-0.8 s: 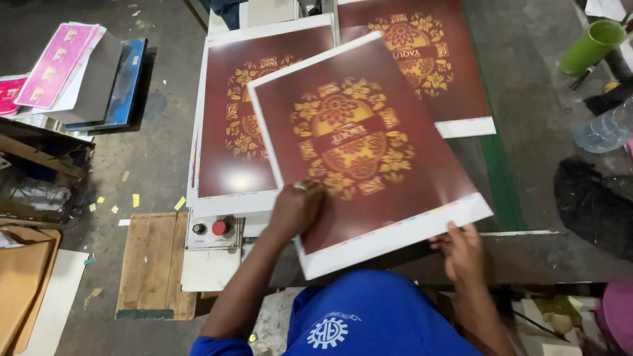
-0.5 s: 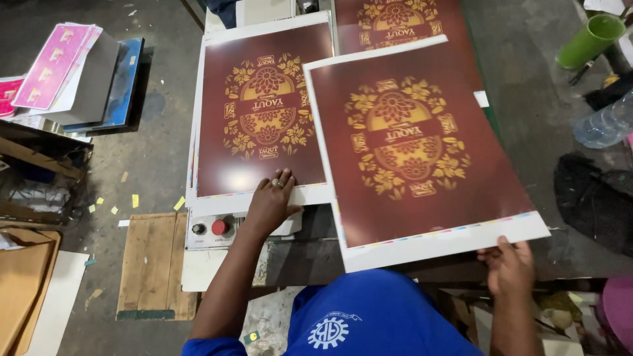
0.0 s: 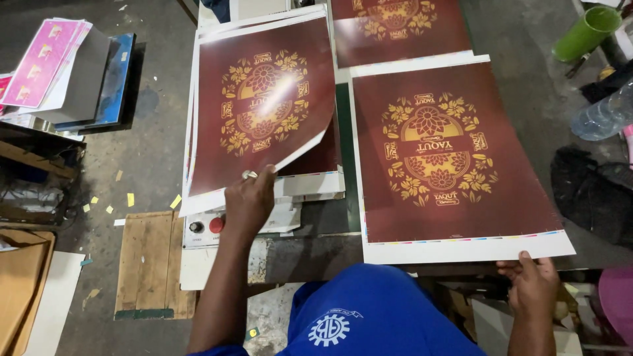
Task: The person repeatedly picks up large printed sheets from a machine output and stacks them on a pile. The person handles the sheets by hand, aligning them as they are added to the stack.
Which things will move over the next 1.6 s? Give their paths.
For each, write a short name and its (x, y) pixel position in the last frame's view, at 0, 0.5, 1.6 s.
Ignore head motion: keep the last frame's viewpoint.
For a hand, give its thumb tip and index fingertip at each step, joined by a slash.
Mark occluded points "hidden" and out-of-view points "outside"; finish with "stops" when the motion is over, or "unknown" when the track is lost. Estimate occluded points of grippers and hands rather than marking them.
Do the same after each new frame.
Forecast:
maroon printed sheet with gold design: (450, 160) (429, 134) (421, 49)
maroon printed sheet with gold design: (263, 107) (264, 112) (388, 149)
left hand: (271, 176)/(271, 170) (280, 186)/(280, 178) (318, 193)/(313, 181)
right hand: (521, 252)/(523, 244) (490, 215)/(491, 209) (469, 221)/(470, 212)

